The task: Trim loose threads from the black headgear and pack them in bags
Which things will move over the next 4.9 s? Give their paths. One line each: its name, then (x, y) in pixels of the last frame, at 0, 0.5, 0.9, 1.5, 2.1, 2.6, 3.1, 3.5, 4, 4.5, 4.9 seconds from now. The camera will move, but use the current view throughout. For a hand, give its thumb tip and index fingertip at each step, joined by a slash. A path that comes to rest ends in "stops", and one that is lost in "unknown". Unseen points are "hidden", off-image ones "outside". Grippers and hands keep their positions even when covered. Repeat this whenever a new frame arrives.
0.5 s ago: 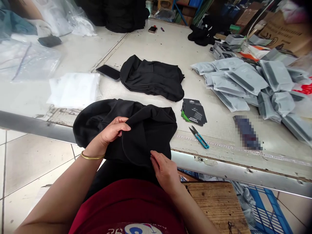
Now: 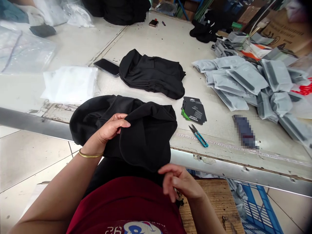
teal thread snips: (198, 136) (198, 136) (198, 136) (198, 136) (198, 136) (198, 136) (198, 136) (199, 136) (187, 153) (159, 161) (160, 160)
left hand: (130, 124)/(130, 122) (131, 124)/(129, 124) (129, 124)/(128, 123) (153, 195)/(148, 197) (143, 156)/(147, 158) (142, 155)/(147, 156) (140, 154)/(145, 153) (139, 153)/(144, 153) stops
right hand: (174, 179)/(161, 174) (157, 169)/(158, 158) (159, 168)/(159, 160) (159, 163)/(159, 156) (156, 166)/(155, 158) (165, 157)/(168, 153) (155, 164)/(156, 156) (199, 139)/(205, 133) (192, 149)/(180, 149) (158, 167)/(159, 160) (158, 166)/(160, 159)

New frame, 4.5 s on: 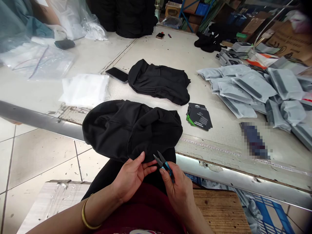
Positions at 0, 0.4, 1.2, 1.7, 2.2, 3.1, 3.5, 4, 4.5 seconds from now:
black balaclava: (133, 131) (133, 131) (133, 132) (134, 133) (134, 135) (137, 136) (138, 135) (138, 136) (135, 132)
teal thread snips: (164, 164) (165, 163) (177, 162) (164, 173) (205, 144) (211, 142) stops
left hand: (147, 152)/(149, 154) (146, 153)/(149, 155) (148, 154)/(152, 153) (153, 164)/(153, 170) (162, 186)/(160, 190) (165, 138)/(168, 132) (128, 115)/(122, 106) (116, 102)/(113, 96) (111, 143)/(118, 140)
right hand: (163, 171)/(163, 164) (163, 169)/(164, 163) (161, 162)/(168, 153) (155, 177)/(159, 161) (200, 144)/(206, 142) (178, 128)/(179, 126) (184, 120)/(187, 117) (188, 116)/(190, 115) (173, 158)/(166, 152)

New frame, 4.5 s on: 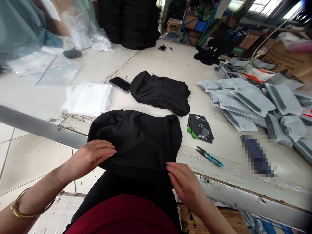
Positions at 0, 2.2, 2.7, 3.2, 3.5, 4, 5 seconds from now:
black balaclava: (136, 143) (171, 64) (139, 149) (136, 149) (136, 149) (137, 149) (139, 138)
left hand: (111, 155)/(117, 151) outside/(83, 8) (102, 154)/(101, 152) (144, 125)/(141, 114) (143, 121)/(139, 111) (132, 109)/(130, 103) (143, 103)/(143, 98)
right hand: (174, 173)/(167, 167) (253, 78)/(248, 79) (175, 177)/(175, 175) (176, 127)/(170, 127) (186, 124)/(189, 130) (180, 122)/(180, 117) (185, 114)/(185, 109)

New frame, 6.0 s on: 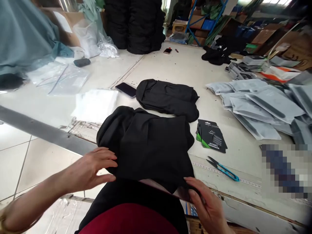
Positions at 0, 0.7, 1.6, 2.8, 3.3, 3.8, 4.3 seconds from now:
left hand: (114, 180)/(119, 168) (147, 117)/(146, 121) (144, 117)/(145, 122) (145, 120)/(147, 122) (146, 121)/(148, 120) (145, 126)/(149, 119) (179, 133)/(178, 124)
right hand: (196, 193)/(190, 183) (180, 161)/(178, 154) (155, 125)/(152, 122) (141, 132)/(140, 127) (139, 158)/(139, 155) (184, 143)/(187, 138) (182, 158)/(181, 152)

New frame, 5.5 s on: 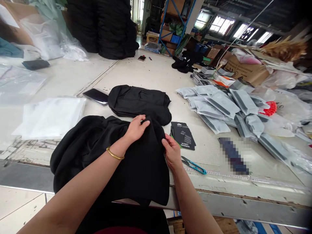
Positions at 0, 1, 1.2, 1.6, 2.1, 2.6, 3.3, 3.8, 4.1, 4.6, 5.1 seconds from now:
black balaclava: (119, 159) (118, 160) (115, 159) (116, 160) (114, 158) (114, 159) (114, 160) (114, 157) (113, 159) (114, 160) (114, 161)
teal thread snips: (194, 166) (194, 166) (194, 166) (190, 164) (160, 144) (158, 143) (177, 145) (193, 167) stops
left hand: (148, 122)/(147, 122) (149, 128)/(145, 126) (149, 134)/(145, 130) (152, 135)/(149, 134) (149, 129)/(152, 125) (149, 128)/(152, 125) (149, 127)/(151, 125) (159, 150)/(159, 147) (159, 173)/(152, 178) (154, 169)/(147, 175) (156, 181)/(150, 181)
right hand: (163, 139)/(162, 133) (168, 143)/(168, 137) (186, 157)/(187, 150) (192, 157)/(189, 157) (158, 145)/(159, 138) (157, 144)/(158, 137) (177, 149)/(177, 145) (175, 172)/(178, 169) (159, 185)/(157, 189) (166, 196)/(167, 189) (159, 202)/(162, 193)

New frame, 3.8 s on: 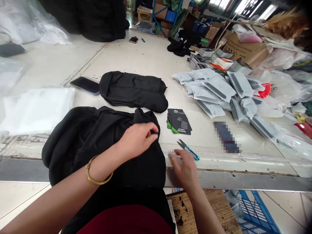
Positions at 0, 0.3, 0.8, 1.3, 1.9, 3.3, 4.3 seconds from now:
black balaclava: (110, 146) (109, 148) (110, 149) (111, 150) (110, 152) (107, 152) (107, 153)
left hand: (155, 136)/(155, 134) (156, 158)/(150, 163) (151, 154)/(145, 160) (154, 165)/(148, 166) (149, 170)/(146, 170) (137, 178)/(140, 163) (130, 184)/(132, 162)
right hand: (172, 156)/(174, 153) (157, 168)/(155, 172) (164, 177)/(164, 171) (157, 182)/(159, 175) (147, 185)/(147, 180) (154, 187)/(153, 180) (155, 182)/(158, 174)

